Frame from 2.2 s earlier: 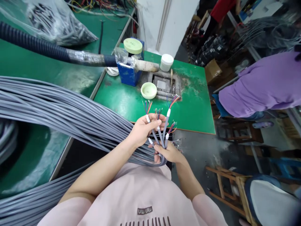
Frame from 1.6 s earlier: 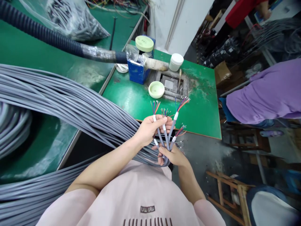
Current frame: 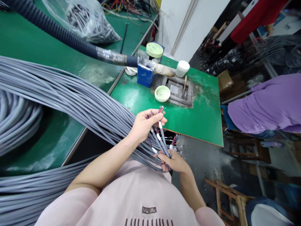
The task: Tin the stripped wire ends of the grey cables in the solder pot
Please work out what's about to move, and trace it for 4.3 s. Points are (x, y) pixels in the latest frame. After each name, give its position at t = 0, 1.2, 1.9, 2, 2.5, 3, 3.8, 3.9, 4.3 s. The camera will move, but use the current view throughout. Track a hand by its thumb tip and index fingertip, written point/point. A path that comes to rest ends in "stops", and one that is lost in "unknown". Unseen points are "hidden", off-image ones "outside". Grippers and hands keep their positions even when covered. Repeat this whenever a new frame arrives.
grey cable with stripped wire ends: (163, 137) (176, 144) (178, 146) (177, 146) (177, 145) (178, 143) (197, 135) (196, 129) (177, 118)
grey cable with stripped wire ends: (156, 138) (168, 142) (169, 142) (169, 142) (169, 141) (169, 139) (160, 137) (158, 133) (156, 128)
left hand: (165, 114)/(163, 114) (176, 133)/(173, 133) (178, 133)/(172, 134) (178, 133)/(173, 134) (177, 130)/(173, 132) (175, 128)/(170, 129) (156, 120)/(155, 118) (151, 116)/(151, 113) (153, 118)/(153, 114)
right hand: (157, 155)/(153, 158) (174, 139)/(174, 139) (174, 136)/(176, 136) (175, 134)/(176, 136) (181, 136)/(181, 138) (174, 137)/(171, 132) (206, 103)/(203, 102) (202, 93)/(200, 93) (164, 89)/(165, 90)

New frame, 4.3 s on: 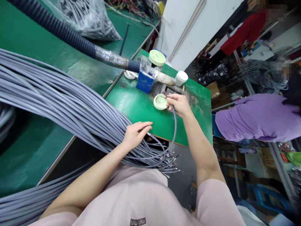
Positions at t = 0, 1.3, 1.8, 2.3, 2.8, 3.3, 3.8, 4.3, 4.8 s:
grey cable with stripped wire ends: (175, 129) (181, 124) (180, 124) (178, 128) (169, 151) (166, 149) (167, 154) (171, 154) (171, 153)
grey cable with stripped wire ends: (155, 139) (155, 138) (154, 137) (156, 138) (158, 149) (158, 154) (156, 149) (160, 149) (159, 148)
left hand: (152, 128)/(153, 124) (151, 127)/(154, 124) (151, 127)/(154, 124) (152, 128)/(154, 125) (157, 137)/(158, 134) (160, 145)/(160, 140) (157, 138)/(157, 135) (162, 142)/(160, 142) (162, 140)/(158, 143)
right hand: (165, 99)/(165, 99) (179, 97)/(178, 97) (177, 99)/(176, 98) (179, 105)/(179, 105) (164, 142)/(162, 139) (162, 146)/(161, 147) (155, 151)/(155, 151) (159, 150)/(158, 152) (159, 150)/(158, 153)

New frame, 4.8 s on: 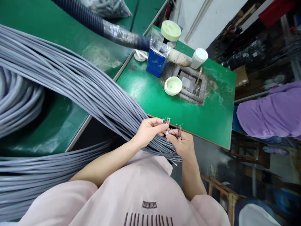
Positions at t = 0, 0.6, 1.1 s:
grey cable with stripped wire ends: (180, 139) (196, 149) hidden
grey cable with stripped wire ends: (167, 133) (184, 141) hidden
left hand: (170, 125)/(167, 127) (167, 125)/(165, 125) (139, 142)/(137, 146)
right hand: (167, 135)/(166, 138) (184, 140)/(184, 140) (196, 153)/(196, 149)

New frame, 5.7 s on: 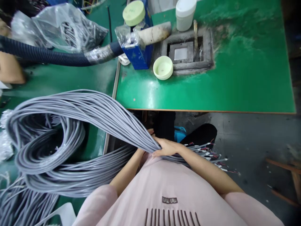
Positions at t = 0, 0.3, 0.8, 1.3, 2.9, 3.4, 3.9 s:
bundle of grey cables: (94, 110) (94, 105) (64, 102) (27, 129) hidden (59, 132) (55, 138)
left hand: (154, 139)/(157, 135) (118, 145)/(112, 136) (109, 141)/(99, 130) (107, 145)/(96, 132) (118, 192)/(123, 191) unknown
right hand: (152, 156)/(147, 138) (166, 140)/(156, 141) (168, 123)/(174, 145) (167, 117)/(168, 143) unknown

